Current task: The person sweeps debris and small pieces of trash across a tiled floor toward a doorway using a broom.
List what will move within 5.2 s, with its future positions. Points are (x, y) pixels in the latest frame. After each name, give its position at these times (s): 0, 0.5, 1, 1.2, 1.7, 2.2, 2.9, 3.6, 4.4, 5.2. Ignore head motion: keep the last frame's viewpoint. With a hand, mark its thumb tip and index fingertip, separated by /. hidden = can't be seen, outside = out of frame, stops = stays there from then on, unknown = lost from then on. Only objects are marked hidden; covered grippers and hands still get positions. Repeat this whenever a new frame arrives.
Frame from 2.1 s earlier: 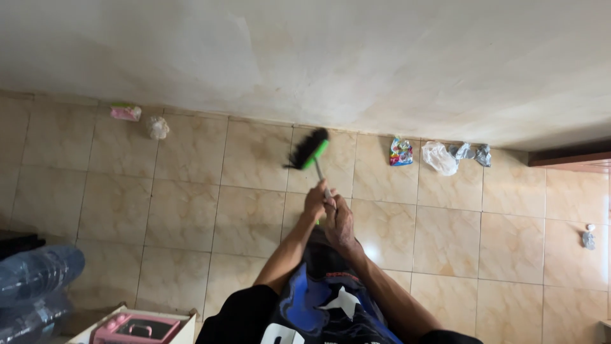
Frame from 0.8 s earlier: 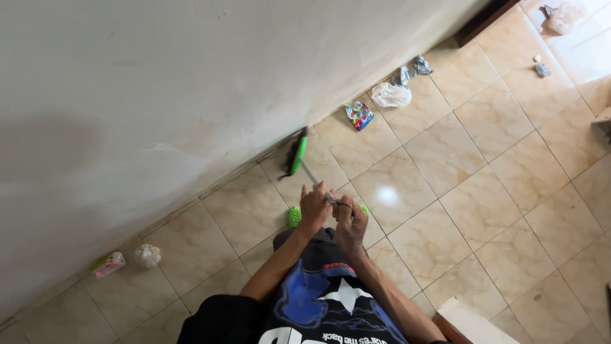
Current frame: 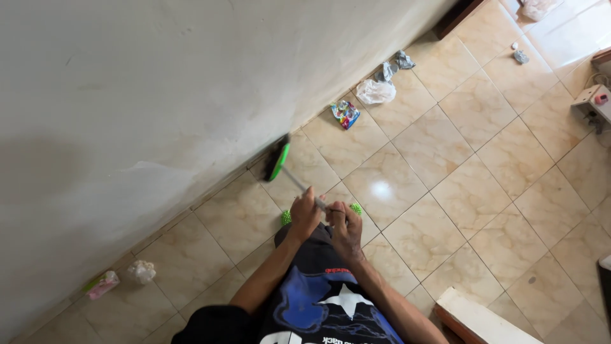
green broom with black bristles: (281, 164) (298, 155) (327, 151) (324, 145) (380, 125) (407, 112) (400, 111) (363, 116) (314, 140) (287, 162)
colorful snack wrapper: (345, 114) (345, 114) (345, 114) (345, 114) (371, 102) (399, 94) (410, 103) stops
white plastic bag: (375, 92) (375, 92) (375, 92) (375, 92) (375, 92) (419, 73) (410, 81) stops
twisted gray foil wrapper: (386, 72) (386, 72) (386, 72) (386, 72) (386, 72) (416, 58) (393, 70) stops
crumpled gray foil wrapper: (404, 60) (404, 60) (404, 60) (404, 60) (404, 60) (429, 52) (403, 61) stops
left hand: (324, 199)/(313, 193) (330, 194)/(322, 187) (349, 183)/(342, 181) (354, 175)/(347, 174) (391, 162)/(383, 152) (412, 149)/(405, 144) (410, 148)/(402, 143) (372, 161)/(367, 153) (340, 182)/(334, 175) (338, 187)/(335, 187)
right hand: (337, 205)/(328, 211) (330, 209)/(327, 216) (339, 193)/(337, 199) (365, 180)/(357, 189) (403, 157)/(396, 163) (427, 147)/(423, 151) (441, 143)/(435, 161) (368, 171)/(372, 182) (339, 190)/(341, 202) (366, 179)/(362, 197)

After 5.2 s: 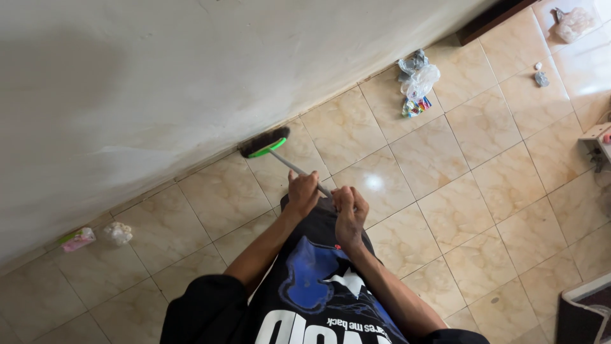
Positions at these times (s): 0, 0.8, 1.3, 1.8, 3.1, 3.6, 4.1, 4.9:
green broom with black bristles: (269, 149) (256, 172) (275, 140) (355, 132) (451, 101) (443, 111) (448, 104) (474, 122)
left hand: (321, 183)/(318, 182) (306, 183)/(299, 181) (317, 187)/(310, 181) (357, 179)/(355, 169) (431, 154)/(429, 146) (429, 155)/(423, 152) (438, 149)/(435, 148) (448, 159)/(444, 153)
right hand: (347, 187)/(339, 204) (304, 191)/(302, 197) (313, 202)/(312, 212) (345, 185)/(350, 198) (455, 159)/(452, 170) (445, 155)/(447, 169) (456, 153)/(456, 167) (446, 161)/(446, 175)

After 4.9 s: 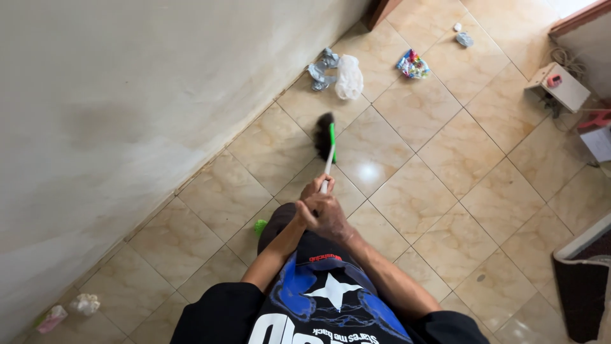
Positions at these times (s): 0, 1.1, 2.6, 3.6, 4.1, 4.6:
green broom with black bristles: (332, 145) (203, 213) (212, 221) (293, 125) (324, 110) (301, 98)
left hand: (332, 182)/(327, 178) (257, 228)/(253, 222) (267, 231)/(260, 223) (321, 164)/(315, 161) (336, 149)/(330, 143) (318, 146)/(312, 138)
right hand: (299, 203)/(307, 215) (227, 286)/(244, 287) (233, 282)/(248, 288) (320, 185)/(328, 193) (326, 152)/(331, 167) (305, 145)/(310, 160)

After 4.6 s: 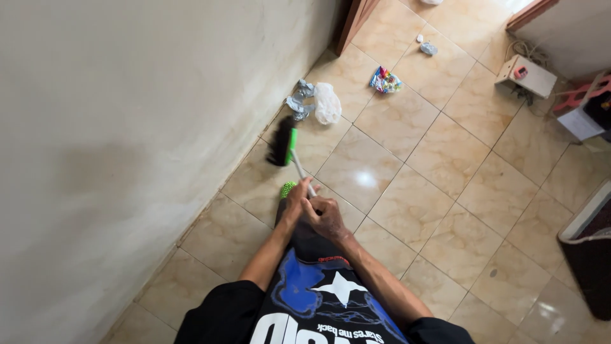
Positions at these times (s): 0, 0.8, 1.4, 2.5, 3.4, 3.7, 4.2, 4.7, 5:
green broom with black bristles: (292, 149) (296, 137) (284, 141) (244, 164) (207, 197) (198, 202) (193, 209) (190, 215) (206, 212)
white plastic bag: (327, 103) (321, 97) (339, 88) (331, 109) stops
twisted gray foil wrapper: (298, 107) (323, 114) (344, 107) (337, 128) stops
crumpled gray foil wrapper: (305, 90) (289, 90) (294, 101) stops
left hand: (318, 185)/(311, 178) (307, 185)/(303, 176) (307, 190)/(303, 181) (284, 207)/(280, 194) (255, 226)/(250, 225) (242, 229)/(238, 228) (230, 240)/(227, 237) (234, 243)/(231, 239) (235, 250)/(233, 241)
right hand: (303, 200)/(311, 213) (275, 198)/(282, 211) (283, 198)/(286, 210) (277, 223)/(285, 237) (228, 256)/(233, 262) (203, 281)/(200, 268) (197, 268)/(203, 285) (206, 276)/(201, 284) (186, 296)/(184, 302)

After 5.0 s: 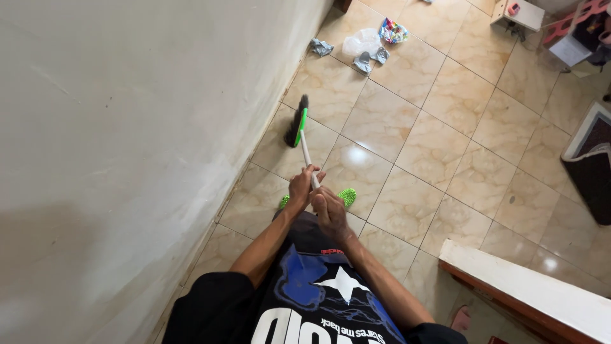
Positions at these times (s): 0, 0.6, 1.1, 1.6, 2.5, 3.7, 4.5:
green broom with black bristles: (302, 130) (302, 151) (313, 174) (313, 204) (312, 226) (286, 254) (319, 187)
left hand: (325, 173)/(318, 170) (338, 180)/(330, 180) (342, 191)/(342, 188) (359, 216)/(349, 215) (346, 246)/(341, 243) (331, 254)/(327, 251) (359, 207)/(353, 210)
right hand: (319, 193)/(313, 204) (334, 201)/(343, 208) (350, 212)/(355, 217) (364, 241)/(369, 246) (340, 308)/(344, 308) (338, 275)/(348, 288) (367, 236)/(378, 245)

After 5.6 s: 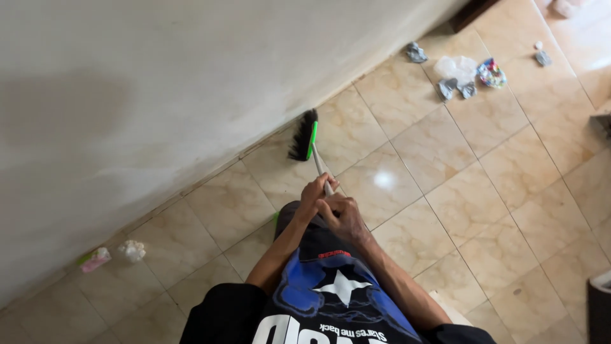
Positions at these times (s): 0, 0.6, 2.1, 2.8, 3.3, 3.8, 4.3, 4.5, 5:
green broom with black bristles: (313, 142) (203, 225) (284, 155) (304, 123) (323, 98) (383, 104) (371, 114) (369, 77) (356, 57)
left hand: (339, 180)/(331, 182) (255, 227)/(250, 231) (324, 187)/(316, 187) (342, 149)/(335, 146) (348, 146)/(342, 146) (366, 148)/(366, 159) (355, 148)/(351, 146) (352, 131)/(347, 128) (338, 118)/(334, 115)
right hand: (320, 203)/(323, 209) (225, 273)/(231, 272) (319, 192)/(320, 207) (353, 137)/(349, 154) (358, 146)/(350, 158) (368, 156)/(367, 168) (353, 130)/(347, 140) (345, 121)/(343, 135) (321, 100)/(322, 112)

